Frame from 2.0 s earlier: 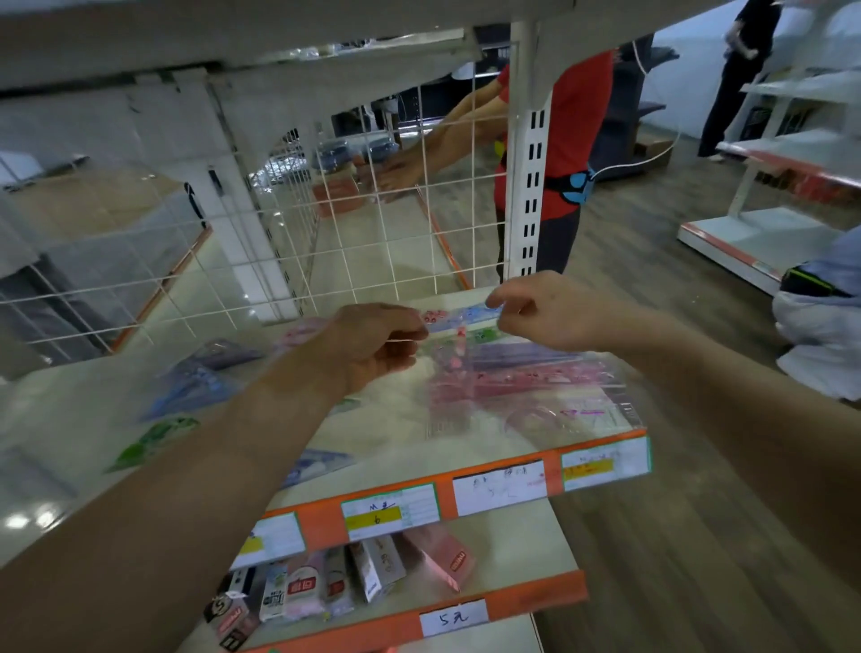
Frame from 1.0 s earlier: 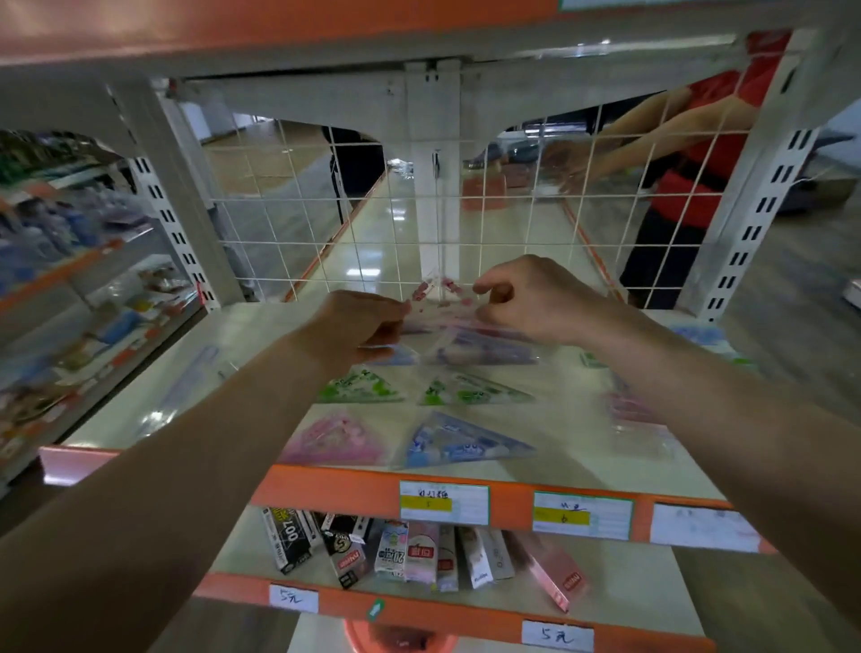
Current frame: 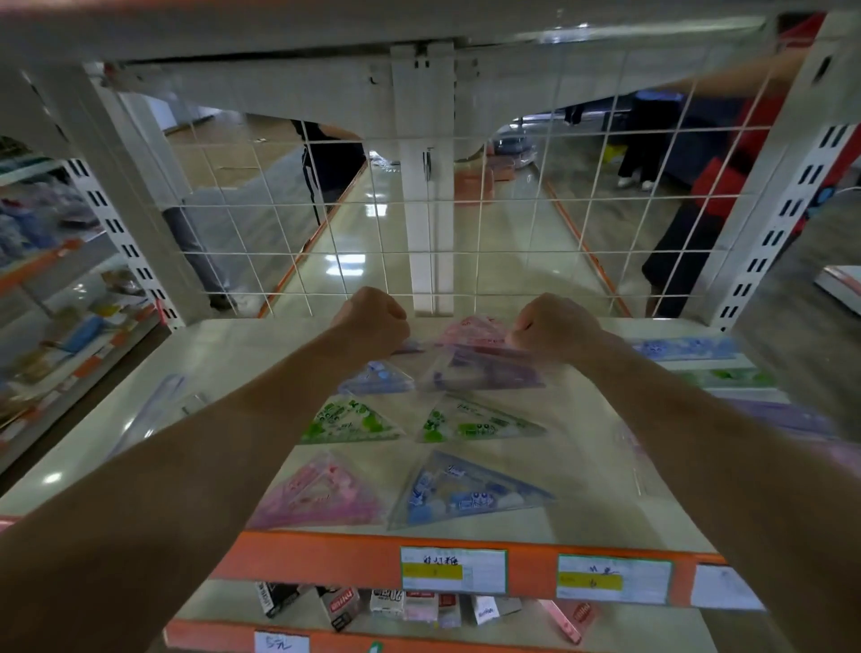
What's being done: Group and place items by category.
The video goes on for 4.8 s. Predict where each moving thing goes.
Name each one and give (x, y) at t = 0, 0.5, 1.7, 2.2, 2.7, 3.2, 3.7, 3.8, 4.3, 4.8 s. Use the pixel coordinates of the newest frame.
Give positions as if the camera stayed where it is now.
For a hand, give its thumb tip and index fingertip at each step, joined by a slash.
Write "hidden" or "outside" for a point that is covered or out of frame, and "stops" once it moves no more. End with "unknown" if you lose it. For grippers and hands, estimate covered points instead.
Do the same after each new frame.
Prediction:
pink triangular set square: (414, 345) hidden (383, 328) (339, 372) (334, 473) (332, 489) stops
clear straight ruler: (195, 404) (195, 404) (195, 404) (195, 404) (195, 404) (195, 404) (195, 404) (195, 404) (180, 447) (96, 417)
translucent lilac ruler: (148, 415) (148, 415) (148, 415) (148, 415) (148, 415) (148, 415) (148, 415) (146, 433) (183, 383) (169, 370)
left hand: (396, 329)/(409, 324) (418, 326)/(431, 319) (347, 325)/(351, 323) (286, 380)/(288, 385) (279, 478)/(274, 489) (144, 412)/(150, 421) (167, 435)/(123, 425) (164, 439)/(137, 414) (156, 412)/(164, 408) (134, 392)/(137, 389)
right hand: (520, 337)/(533, 347) (523, 337)/(535, 347) (416, 337)/(408, 320) (337, 393)/(340, 384) (342, 474)/(332, 456) (248, 435)/(249, 426) (197, 423)/(201, 400) (201, 426)/(208, 395) (198, 451)/(224, 418) (165, 412)/(176, 399)

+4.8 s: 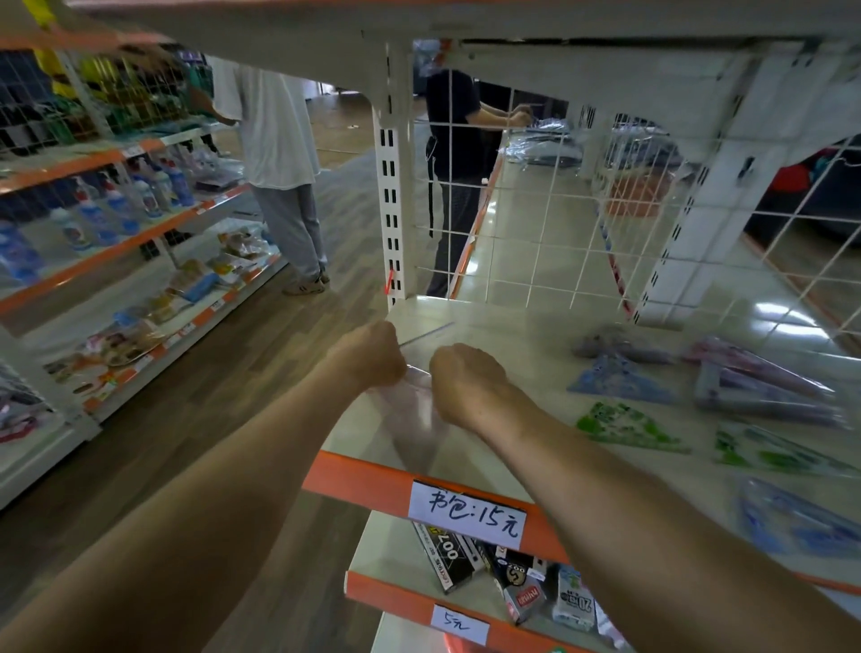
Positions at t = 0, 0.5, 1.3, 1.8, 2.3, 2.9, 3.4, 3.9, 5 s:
clear straight ruler: (421, 377) (363, 358) (852, 334) outside outside outside outside outside outside
translucent lilac ruler: (414, 341) (337, 307) (706, 251) outside outside outside outside outside outside
left hand: (395, 356)/(390, 353) (339, 343)/(340, 352) (652, 312)/(663, 316) outside outside outside outside outside outside
right hand: (444, 382)/(440, 370) (404, 374)/(398, 360) (755, 362)/(742, 318) outside outside outside outside outside outside

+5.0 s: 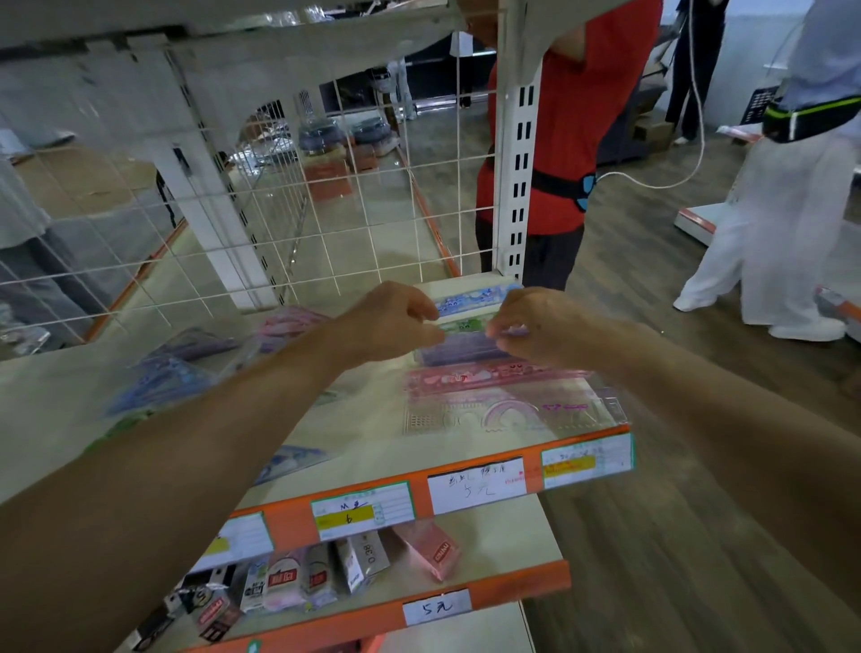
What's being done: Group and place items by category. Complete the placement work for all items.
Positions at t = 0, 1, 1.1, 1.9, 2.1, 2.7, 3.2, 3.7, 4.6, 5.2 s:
stack of pink rulers: (495, 376) (495, 376) (495, 376) (495, 376) (495, 376) (495, 376) (485, 376) (499, 385) (419, 289) (440, 327)
clear stencil ruler with pink markings: (509, 411) (512, 430) (511, 428) (475, 440) stops
left hand: (443, 330)/(439, 315) (429, 430)/(422, 449) (434, 422)/(439, 425) (409, 369)/(393, 385) (436, 394)/(433, 401) (400, 402)/(410, 411) (447, 380)/(416, 383) (440, 401)/(426, 389) (383, 251)/(374, 216) (497, 207)/(502, 228)
right hand: (497, 334)/(482, 341) (577, 407)/(600, 393) (582, 407)/(605, 399) (594, 359)/(605, 370) (604, 385)/(619, 389) (504, 393)/(537, 425) (556, 363)/(568, 367) (566, 387)/(574, 381) (459, 301)/(465, 311) (446, 350)/(445, 355)

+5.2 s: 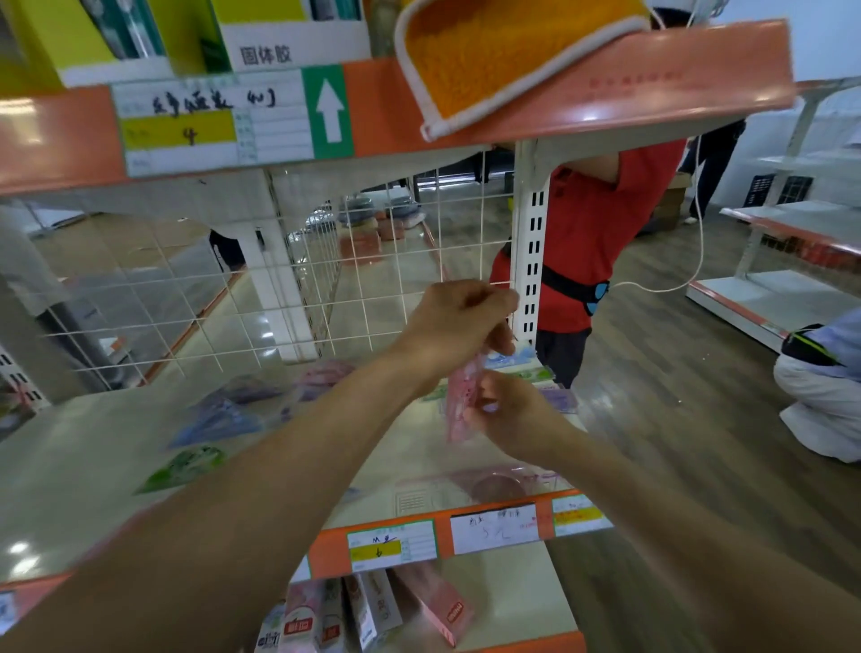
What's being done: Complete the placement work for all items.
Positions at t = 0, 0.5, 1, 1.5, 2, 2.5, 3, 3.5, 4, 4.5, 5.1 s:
stack of pink rulers: (465, 384) (436, 377) (470, 418) (475, 435) (473, 443) (482, 446) stops
stack of purple rulers: (554, 399) (554, 399) (554, 399) (554, 399) (554, 399) (554, 399) (554, 399) (504, 401) stops
left hand: (514, 292)/(518, 308) (373, 314)/(377, 330) (449, 434)/(451, 415) (461, 448)/(447, 440) (438, 452)/(435, 443) (422, 405)/(412, 412) (443, 400)/(443, 387) (473, 395)/(473, 402) (475, 402)/(473, 384) (475, 404)/(473, 389) (471, 420)/(464, 411)
right hand: (469, 404)/(468, 408) (450, 409)/(447, 384) (489, 431)/(475, 425) (500, 444)/(485, 440) (520, 439)/(515, 439) (516, 405)/(493, 399) (542, 372)/(525, 362) (520, 400)/(538, 405) (524, 415)/(528, 398) stops

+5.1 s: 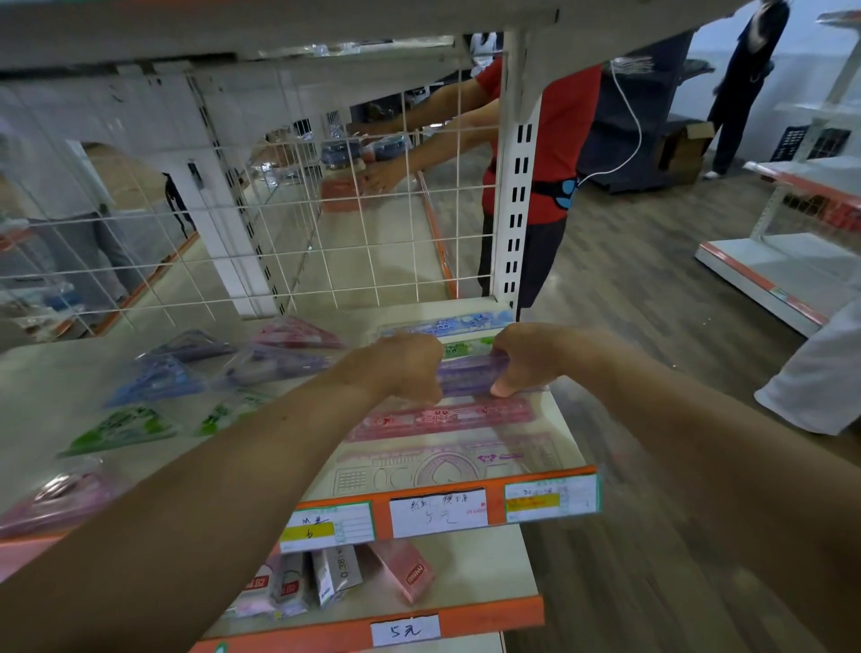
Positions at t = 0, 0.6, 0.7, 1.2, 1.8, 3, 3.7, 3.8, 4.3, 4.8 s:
stack of purple rulers: (470, 376) (445, 358) (441, 373) (432, 373) (432, 379) stops
left hand: (433, 388)/(427, 378) (407, 369)/(411, 359) (403, 383)/(409, 377) (373, 381)/(382, 373) (368, 385)/(379, 387) (382, 397)/(388, 359) (377, 395)/(383, 372) (377, 395)/(380, 366) (374, 430)/(375, 401) (377, 426)/(381, 409)
right hand: (489, 388)/(496, 366) (478, 357)/(465, 350) (476, 371)/(461, 366) (483, 360)/(463, 355) (478, 355)/(462, 349) (481, 353)/(490, 372) (484, 378)/(478, 367) (484, 377)/(468, 352) (496, 421)/(487, 402) (500, 406)/(486, 401)

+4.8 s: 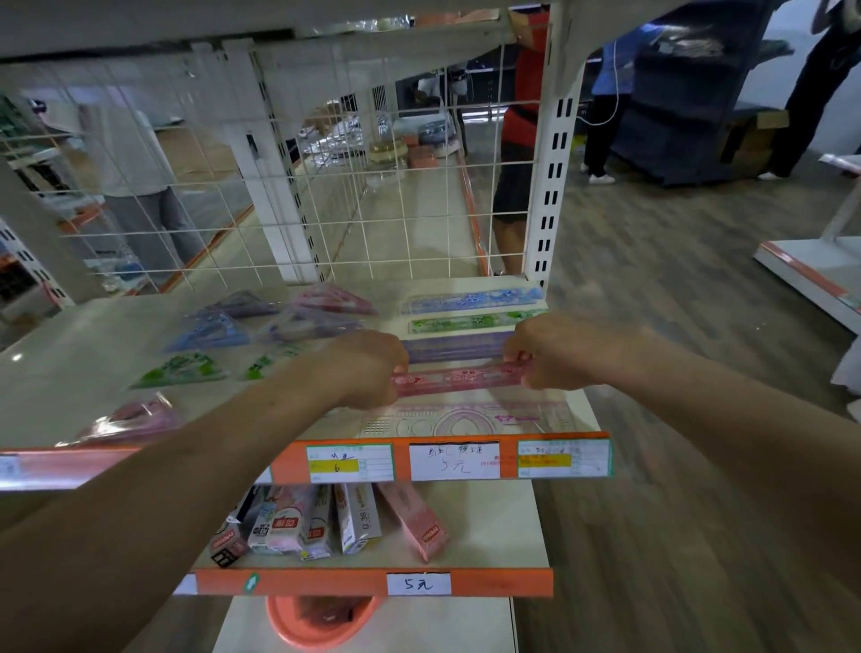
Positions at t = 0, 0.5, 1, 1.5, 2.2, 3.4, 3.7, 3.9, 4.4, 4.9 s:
blue patterned ruler: (474, 299) (474, 299) (474, 299) (474, 299) (460, 304) (459, 305) (458, 305) (458, 306) (483, 290) (466, 296)
left hand: (403, 382)/(408, 369) (394, 331)/(397, 313) (406, 316)/(409, 318) (403, 328)/(400, 324) (431, 313)/(421, 300) (431, 311)/(429, 295) (431, 315)/(424, 307) (431, 313)/(431, 296) (439, 295)/(439, 283) (412, 297)/(422, 294)
right hand: (521, 373)/(508, 369) (522, 315)/(510, 299) (531, 313)/(531, 310) (518, 318)/(520, 316) (492, 308)/(499, 296) (488, 310)/(496, 294) (488, 309)/(499, 298) (485, 310)/(500, 298) (520, 289)/(517, 290) (518, 286)/(503, 288)

